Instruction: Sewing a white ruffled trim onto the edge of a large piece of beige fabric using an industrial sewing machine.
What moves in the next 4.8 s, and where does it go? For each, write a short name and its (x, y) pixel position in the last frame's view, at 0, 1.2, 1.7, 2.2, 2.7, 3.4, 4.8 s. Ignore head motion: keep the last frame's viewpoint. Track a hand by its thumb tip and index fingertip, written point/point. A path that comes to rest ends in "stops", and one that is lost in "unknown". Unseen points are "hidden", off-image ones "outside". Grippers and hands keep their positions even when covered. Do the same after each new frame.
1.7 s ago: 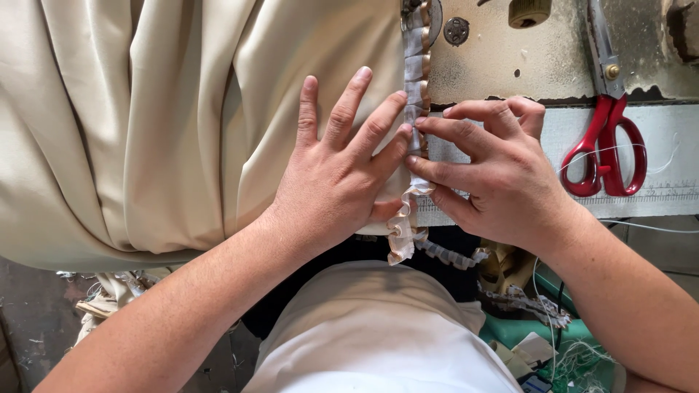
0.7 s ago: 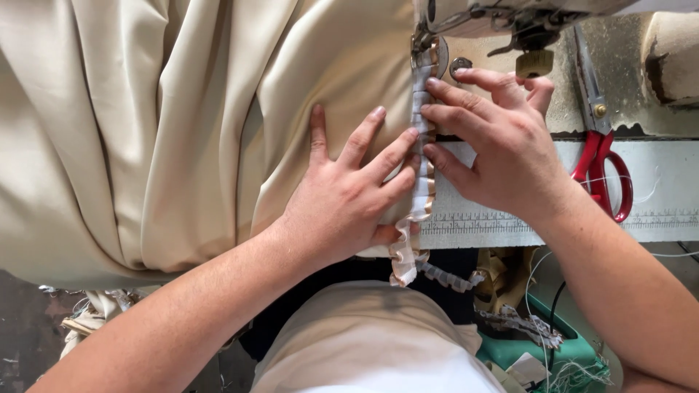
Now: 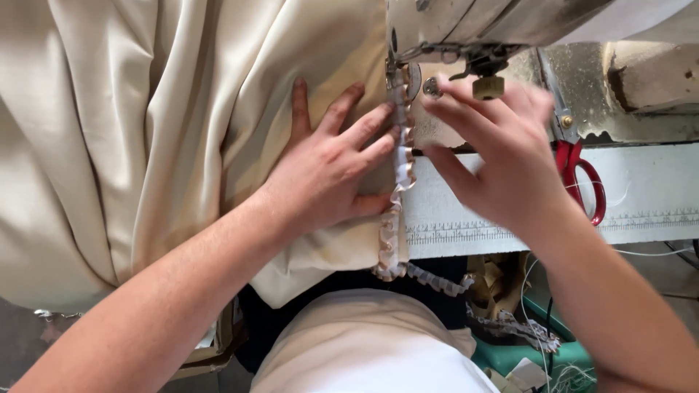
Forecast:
large beige fabric: (197, 142) (154, 235) (181, 197) (184, 187) (192, 185) (197, 182) (161, 184)
white ruffled trim: (403, 175) (409, 230) (487, 174) (400, 211) (400, 212) (399, 211) (401, 199)
left hand: (391, 207)/(400, 129) (410, 312)/(426, 306) (408, 216)/(379, 169) (393, 227)/(367, 163) (393, 228)/(392, 155) (394, 230)/(395, 167) (396, 208)/(407, 123)
right hand: (424, 144)/(427, 110) (426, 221)/(453, 170) (470, 158)/(474, 148) (401, 207)/(391, 198) (401, 209)/(390, 197) (413, 220)/(396, 209) (485, 293)/(453, 290)

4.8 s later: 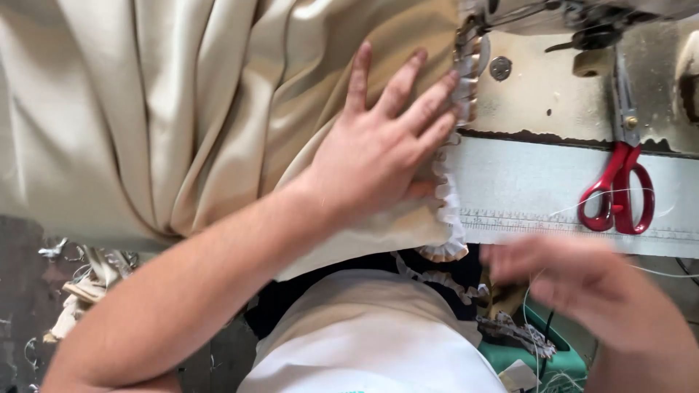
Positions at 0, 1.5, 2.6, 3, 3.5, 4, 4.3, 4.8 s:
large beige fabric: (224, 131) (229, 149) (229, 150) (229, 150) (229, 150) (244, 129) (240, 124) (239, 124)
white ruffled trim: (448, 186) (447, 195) (536, 235) (451, 286) (461, 230) (564, 167) (450, 200) (443, 199)
left hand: (441, 193)/(470, 108) (372, 248)/(384, 148) unknown
right hand: (531, 287)/(493, 281) (495, 237)/(492, 233) (538, 274)/(537, 272) (440, 347)/(401, 370) (451, 177)/(456, 155) (558, 146)/(541, 141) (447, 189)/(444, 172) (452, 190)/(436, 173)

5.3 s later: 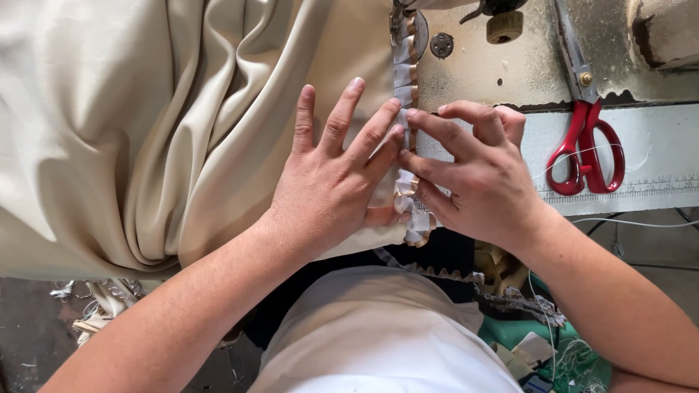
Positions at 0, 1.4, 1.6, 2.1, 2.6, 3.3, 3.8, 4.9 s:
large beige fabric: (197, 131) (165, 137) (161, 164) stops
white ruffled trim: (406, 177) (415, 170) (434, 216) (420, 252) (412, 200) (398, 234) (393, 199) (476, 153)
left hand: (414, 219)/(399, 128) (410, 179)/(409, 83) (415, 218)/(403, 150) (409, 218)/(378, 162) (419, 262)/(427, 243) (416, 303)/(442, 282) (393, 188)/(358, 91) (371, 167)/(392, 149)
right hand: (412, 169)/(401, 160) (434, 270)/(433, 244) (441, 264)/(424, 249) (426, 304)/(432, 335) (426, 180)/(447, 122) (399, 207)/(387, 199) (385, 220)/(384, 224) (475, 128)/(474, 127)

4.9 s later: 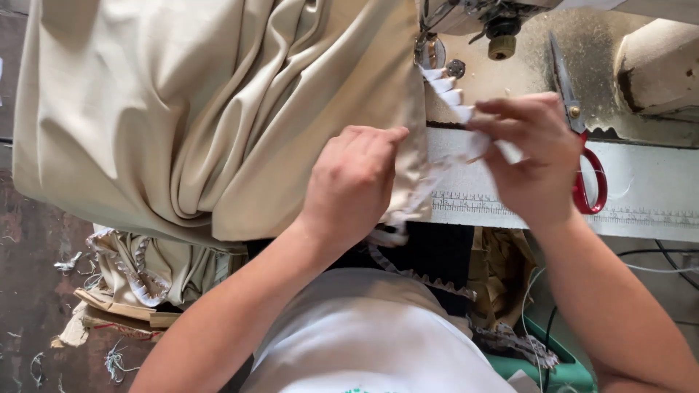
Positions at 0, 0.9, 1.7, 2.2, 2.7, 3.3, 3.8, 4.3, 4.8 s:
large beige fabric: (218, 120) (219, 103) (241, 99) (256, 79) (223, 79) (203, 122) (212, 128) (226, 114) (228, 110)
white ruffled trim: (472, 147) (397, 141) (411, 136) (418, 103) (400, 106) (390, 173) (452, 227) (499, 158) (405, 148)
left hand: (384, 148)/(403, 134) (402, 199)/(397, 119) (411, 204)/(412, 134) (408, 199)/(407, 134) (414, 172)/(419, 103) (399, 193)/(391, 194) (439, 234)/(441, 229) (424, 182)/(405, 114) (409, 177)/(395, 105)
right hand: (473, 131)/(472, 128) (409, 162)/(398, 157) (433, 154)/(419, 149) (415, 126)/(419, 104) (444, 184)/(435, 156) (440, 314)/(445, 307) (437, 170)/(460, 124) (469, 147)/(473, 135) (423, 164)/(405, 156)

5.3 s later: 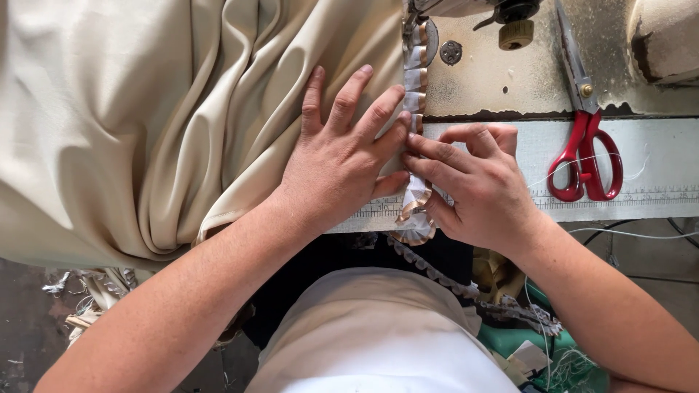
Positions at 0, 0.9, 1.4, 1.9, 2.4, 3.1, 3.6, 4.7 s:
large beige fabric: (197, 126) (210, 104) (175, 121) (175, 121) (190, 128) (183, 131) (186, 111) (196, 112)
white ruffled trim: (416, 186) (410, 124) (384, 200) (407, 203) (418, 226) (460, 165) (476, 131) (417, 144)
left hand: (411, 177)/(406, 116) (409, 148)/(405, 95) outside unknown
right hand: (431, 181)/(404, 164) (428, 100)/(421, 77) (469, 269)/(474, 251) (473, 317)/(473, 287) (458, 304)/(436, 279) (451, 134)/(449, 121) (470, 120)/(465, 112) (440, 150)/(417, 124)

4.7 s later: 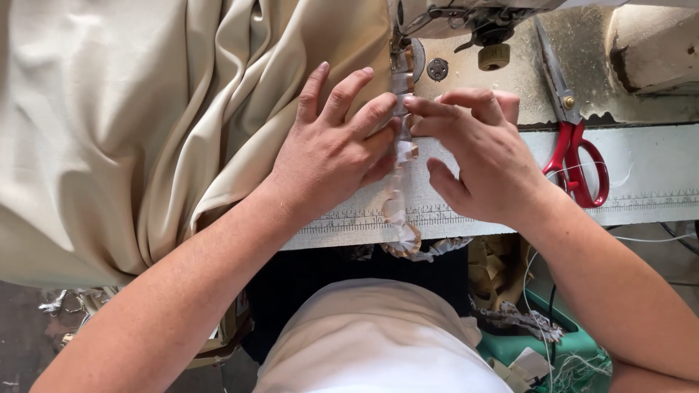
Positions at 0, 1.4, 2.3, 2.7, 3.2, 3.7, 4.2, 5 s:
large beige fabric: (191, 131) (145, 151) (166, 135) (163, 135) (178, 132) (183, 106) (145, 109) (146, 113)
white ruffled trim: (404, 158) (406, 178) (410, 158) (398, 146) (410, 138) (411, 123) (395, 90) (388, 127)
left hand: (401, 144)/(389, 127) (420, 172)/(372, 117) (379, 146)/(385, 149) (378, 143)/(389, 144) (374, 151)/(392, 148) (370, 150)/(384, 136) (373, 136)/(387, 124) (374, 137)/(380, 126)
right hand: (430, 161)/(406, 137) (438, 191)/(431, 183) (428, 149)/(410, 141) (425, 147)/(406, 141) (419, 144)/(406, 141) (417, 135)/(398, 124) (448, 122)/(418, 99) (426, 138)/(400, 121)

